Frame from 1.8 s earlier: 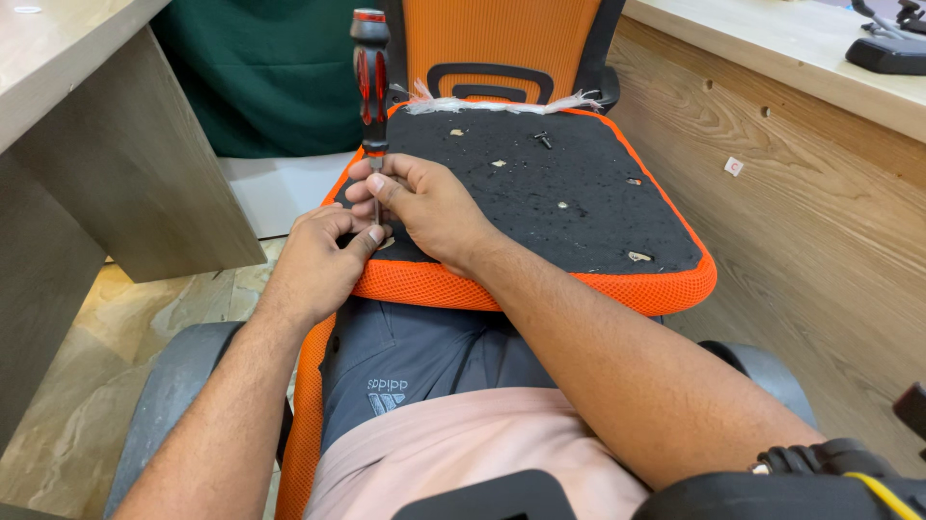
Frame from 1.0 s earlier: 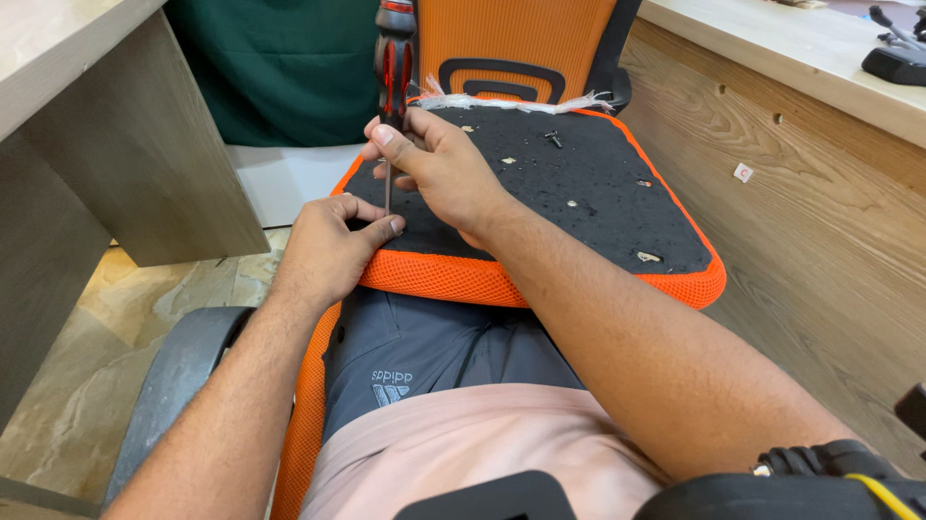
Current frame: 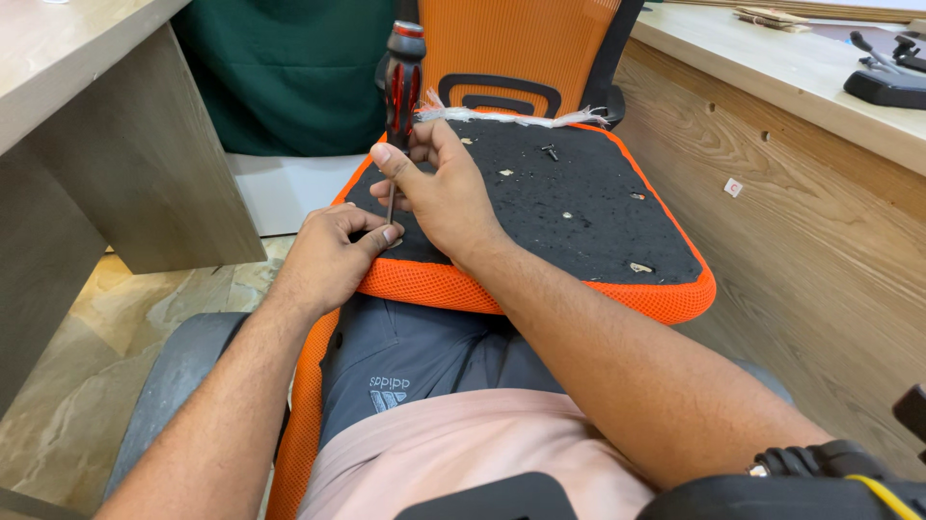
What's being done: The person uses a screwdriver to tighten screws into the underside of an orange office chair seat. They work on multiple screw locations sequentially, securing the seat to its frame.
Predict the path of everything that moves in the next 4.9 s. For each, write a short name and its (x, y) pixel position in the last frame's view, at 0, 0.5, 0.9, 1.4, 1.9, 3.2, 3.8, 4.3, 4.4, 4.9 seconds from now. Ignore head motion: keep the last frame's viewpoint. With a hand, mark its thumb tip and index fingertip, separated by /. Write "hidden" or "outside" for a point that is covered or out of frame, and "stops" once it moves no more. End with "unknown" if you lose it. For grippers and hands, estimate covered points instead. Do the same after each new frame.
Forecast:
red and black screwdriver: (399, 118) (423, 115) (438, 122) (603, 131) (690, 129) (683, 134) (648, 110) (681, 72) (682, 70) (634, 90)
orange chair seat with black underside: (521, 211) (521, 211) (521, 211) (497, 206) (490, 199) (479, 194) (485, 186) (525, 168) (520, 174) (499, 224)
left hand: (395, 231)/(391, 233) (367, 237)/(385, 228) (369, 232)/(388, 225) (385, 226)/(397, 222) (615, 249)/(602, 225) (612, 236)/(595, 230) (582, 212)/(571, 208) (583, 173)/(570, 156) (584, 172)/(567, 152) (581, 167)/(565, 128)
right hand: (383, 148)/(394, 146) (405, 138)/(397, 143) (410, 137)/(413, 144) (589, 130)/(579, 146) (676, 133)/(663, 141) (669, 132)/(654, 141) (632, 113)/(625, 119) (679, 65)/(661, 72) (676, 65)/(659, 74) (626, 101)/(618, 113)

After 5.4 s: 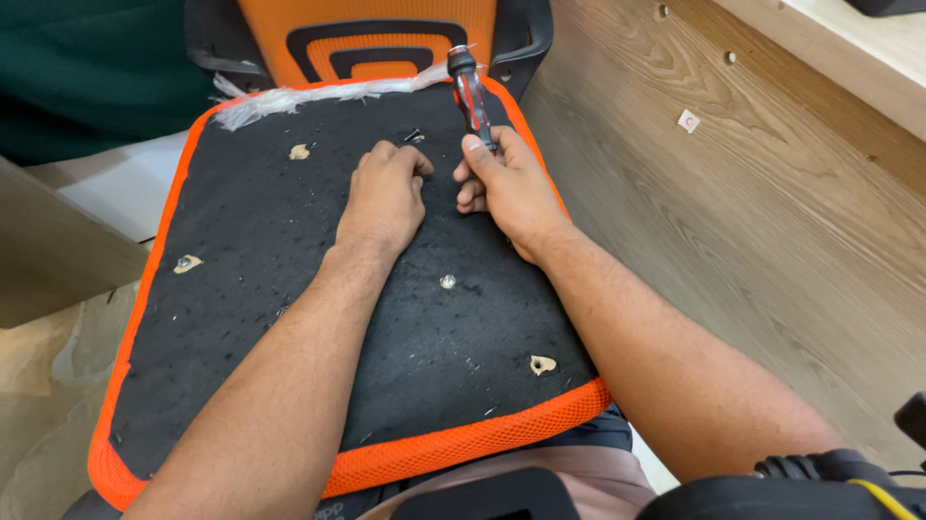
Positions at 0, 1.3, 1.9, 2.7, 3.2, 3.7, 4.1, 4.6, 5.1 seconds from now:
red and black screwdriver: (476, 116) (432, 156) (411, 165) (477, 153) (459, 153) (415, 168) (418, 173) (399, 181) (396, 180)
orange chair seat with black underside: (362, 272) (308, 287) (309, 284) (301, 279) stops
left hand: (415, 180)/(425, 170) (410, 292)/(409, 282) (411, 301)/(386, 301) (407, 310)/(392, 300) (405, 311)/(390, 300) (403, 311)/(383, 305) (400, 312)/(392, 293) (405, 313)/(394, 296) (404, 311)/(378, 306)
right hand: (470, 137)/(468, 148) (423, 179)/(425, 189) (406, 194)/(410, 204) (463, 171)/(456, 155) (445, 176)/(433, 142) (402, 197)/(386, 167) (408, 199)/(385, 178) (380, 216)/(376, 189) (399, 213)/(368, 197)

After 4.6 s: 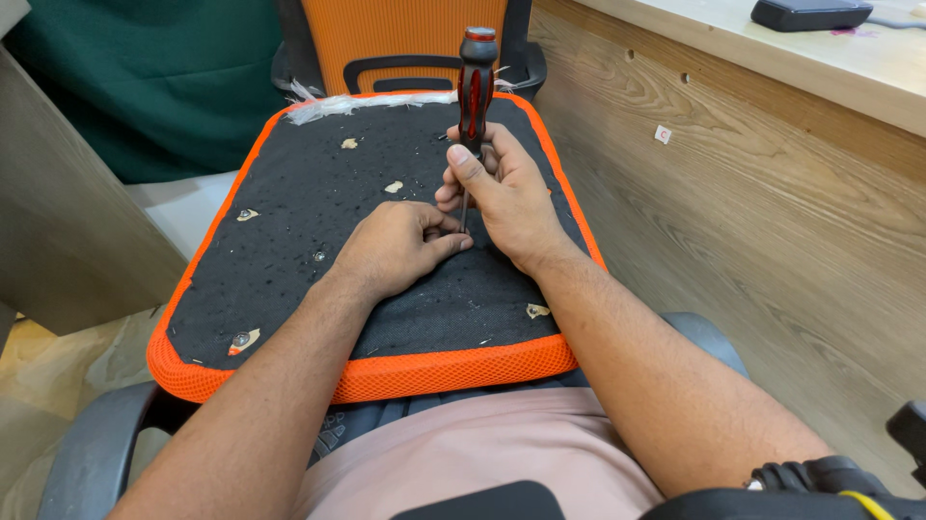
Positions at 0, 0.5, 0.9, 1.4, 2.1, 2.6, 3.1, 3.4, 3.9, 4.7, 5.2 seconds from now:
red and black screwdriver: (472, 124) (470, 123) (473, 126) (452, 126) (445, 127) (475, 130) (452, 128) (453, 133) (443, 131) stops
left hand: (469, 245)/(457, 239) (467, 246)/(443, 247) (463, 246)/(450, 239) (458, 245)/(431, 234) (457, 246)/(434, 236) (455, 245)/(424, 231) (444, 244)/(427, 220) (445, 245)/(422, 212) (445, 242)/(422, 215) stops
right hand: (458, 148)/(451, 137) (472, 147)/(446, 141) (454, 159)/(451, 151) (447, 191)/(444, 191) (444, 194)/(442, 193) (455, 193)/(435, 192) (449, 193)/(436, 194) (443, 199)/(433, 190) (443, 198)/(431, 193) (443, 204)/(445, 198) (440, 203)/(439, 194)

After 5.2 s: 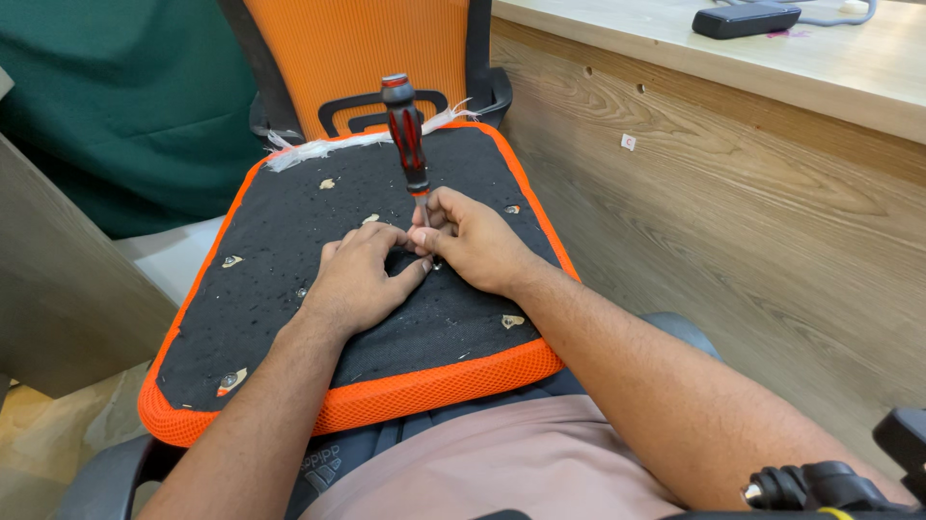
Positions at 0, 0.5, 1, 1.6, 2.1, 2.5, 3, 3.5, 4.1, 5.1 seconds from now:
red and black screwdriver: (414, 165) (414, 166) (421, 162) (423, 164) (413, 165) (414, 166) (416, 162) (405, 167) (424, 162) (502, 280)
left hand: (424, 267)/(407, 248) (423, 269)/(408, 244) (424, 269)/(409, 249) (423, 269)/(411, 248) (424, 269)/(411, 250) (421, 269)/(410, 250) (419, 270)/(409, 249) (417, 270)/(404, 250) (312, 280)/(310, 276) (355, 276)/(352, 278)
right hand: (417, 231)/(415, 223) (419, 229)/(407, 219) (425, 221)/(414, 219) (425, 221)/(415, 217) (421, 223)/(415, 219) (422, 223)/(414, 218) (421, 225)/(416, 219) (416, 228)/(413, 222) (417, 218)/(415, 221) (493, 257)/(485, 249)

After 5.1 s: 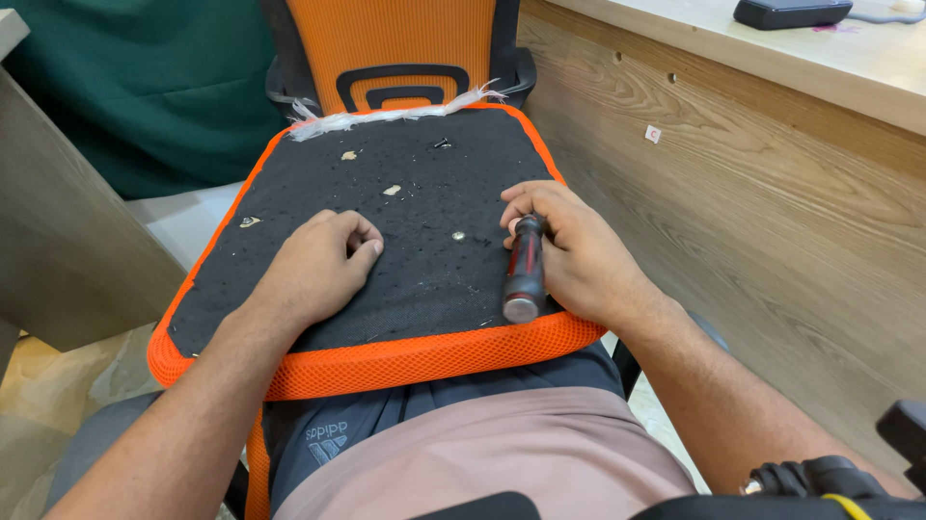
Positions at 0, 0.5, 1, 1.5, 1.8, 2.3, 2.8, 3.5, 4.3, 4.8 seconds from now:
red and black screwdriver: (527, 260) (561, 223) (667, 124) (630, 110) (640, 113) (628, 122) (628, 123) (621, 127) (607, 121) (606, 123)
orange chair seat with black underside: (379, 237) (398, 233) (398, 234) (404, 236) (409, 238) (403, 242) (401, 243) (401, 243) (403, 244) (407, 238)
small black screw: hidden hidden hidden (543, 212) (547, 212) (540, 220) hidden hidden (528, 250) (539, 224)
left hand: (376, 247)/(373, 250) (407, 247)/(406, 249) (454, 241)/(454, 242) (548, 233)/(547, 211) (556, 230)/(553, 211) (561, 239)/(548, 222) (543, 244)/(552, 242) (525, 250)/(557, 252) (551, 237)/(546, 221) (544, 236)/(562, 214)
right hand: (518, 236)/(511, 226) (537, 195)/(534, 198) (612, 125)/(594, 165) (590, 122)/(569, 158) (599, 120)/(575, 155) (585, 134)/(562, 169) (580, 134)/(560, 170) (572, 138)/(556, 172) (562, 156)/(557, 167) (563, 160)/(558, 170)

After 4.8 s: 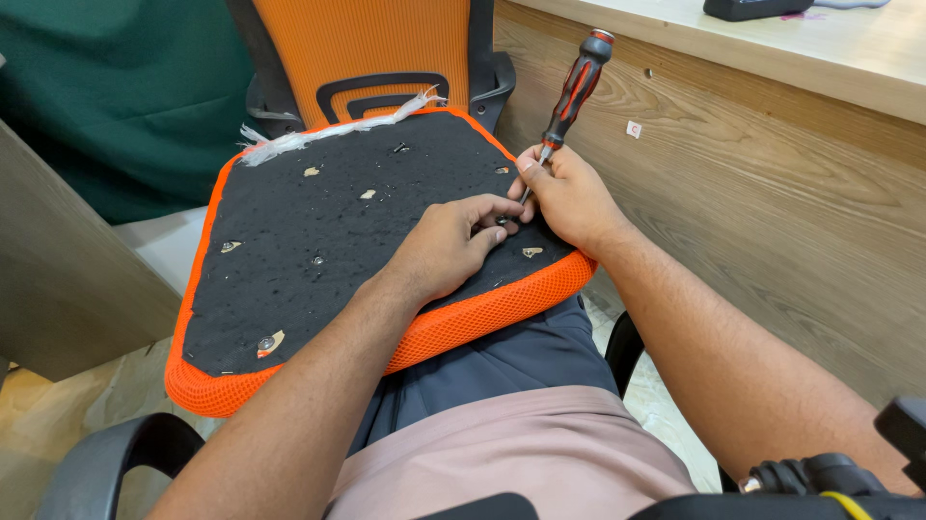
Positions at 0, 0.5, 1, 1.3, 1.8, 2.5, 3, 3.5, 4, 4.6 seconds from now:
red and black screwdriver: (561, 121) (559, 121) (561, 122) (578, 116) (575, 108) (543, 111) (544, 108) (500, 109) stops
small black screw: (503, 221) (532, 223) (539, 229) (533, 230) (527, 220) (523, 245) (521, 246) stops
left hand: (509, 232)/(525, 210) (541, 234)/(537, 218) (544, 243)/(536, 230) (541, 247)/(530, 233) (535, 235)/(523, 235) (529, 232)/(520, 234) (526, 236)/(517, 239) (532, 234)/(523, 232) (523, 239)/(517, 234) (522, 243)/(505, 202)
right hand: (524, 159)/(521, 169) (523, 159)/(523, 170) (531, 154)/(525, 173) (546, 141)/(533, 161) (546, 136)/(535, 159) (525, 162)/(505, 173) (527, 154)/(506, 165) (505, 183)/(505, 193) (510, 185)/(506, 193) (505, 193)/(497, 193)

